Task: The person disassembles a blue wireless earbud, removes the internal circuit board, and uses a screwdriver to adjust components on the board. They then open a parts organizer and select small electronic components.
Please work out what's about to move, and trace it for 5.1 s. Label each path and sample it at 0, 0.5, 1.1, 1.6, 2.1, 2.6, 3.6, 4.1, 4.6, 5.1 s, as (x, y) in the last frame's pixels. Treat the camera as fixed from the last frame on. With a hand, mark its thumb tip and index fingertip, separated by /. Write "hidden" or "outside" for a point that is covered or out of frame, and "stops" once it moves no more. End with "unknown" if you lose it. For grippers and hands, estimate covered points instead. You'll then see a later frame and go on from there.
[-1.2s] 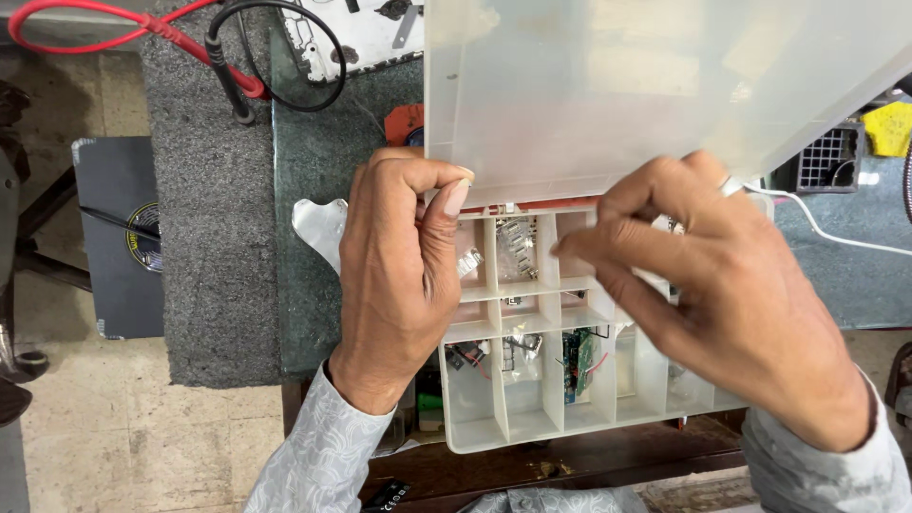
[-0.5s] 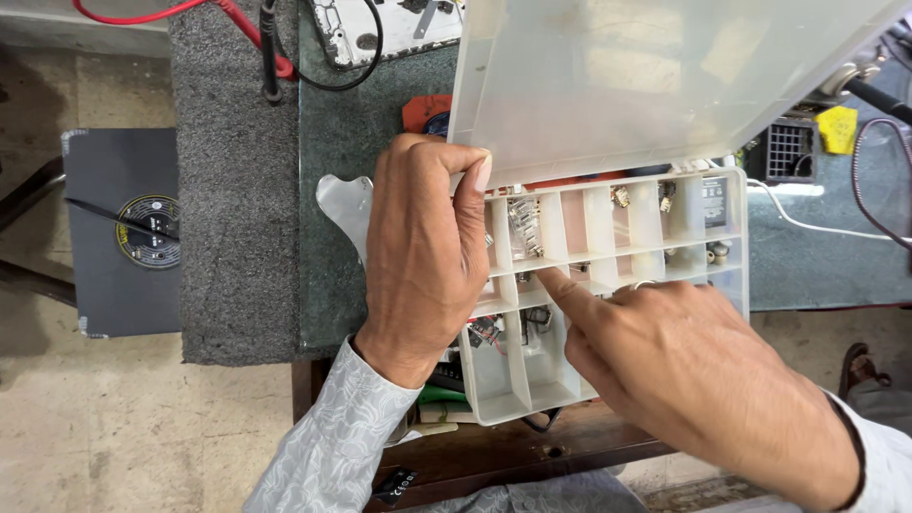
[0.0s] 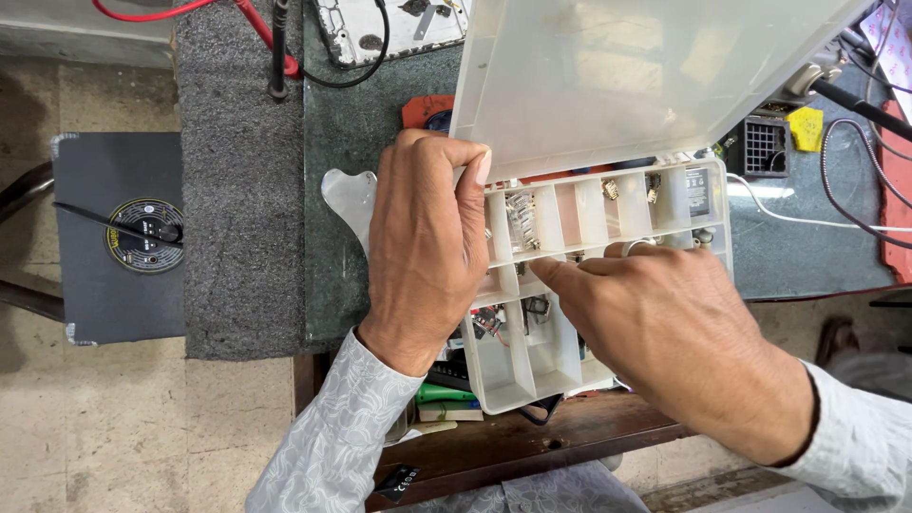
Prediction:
translucent plastic parts organizer with hinged lid: (591, 256) (594, 261) (593, 255) (600, 255) (594, 254) (605, 258) (663, 284) stops
small metal electronic connector: (520, 268) (520, 268) hidden hidden hidden hidden (670, 413) (677, 422) (683, 418) (689, 414)
left hand: (487, 161)/(471, 158) (487, 161)/(470, 160) (489, 157)/(473, 156) (488, 159)/(471, 158) (485, 159)/(469, 158) (497, 175)/(484, 175) (539, 380)/(496, 358) (532, 379)/(484, 362) (536, 380)/(488, 363) (541, 390)/(486, 368)
right hand: (602, 293)/(547, 250) (588, 278)/(535, 257) (568, 273)/(566, 267) (571, 278)/(562, 278) (572, 261)/(555, 261) (659, 331)/(665, 326) (682, 415)/(684, 394) (690, 419)/(692, 403) (694, 419)/(711, 411) (705, 418)/(742, 397)

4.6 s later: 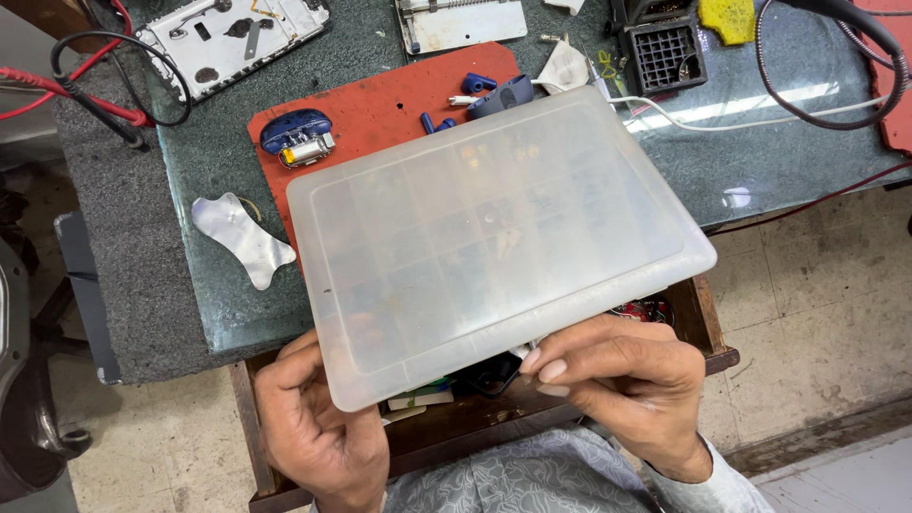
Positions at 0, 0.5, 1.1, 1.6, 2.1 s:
translucent plastic parts organizer with hinged lid: (493, 245) (490, 242) (473, 249) (495, 250) (485, 254)
small metal electronic connector: (548, 379) (551, 375) (500, 425) (515, 437) (517, 337)
left hand: (360, 364)/(326, 354) (367, 373)/(325, 359) (369, 480)/(351, 444) (289, 401)/(283, 376) (313, 263)/(290, 244)
right hand: (560, 379)/(558, 369) (564, 377)/(583, 350) (530, 417)/(525, 410) (520, 439)/(502, 365) (529, 355)/(523, 232)

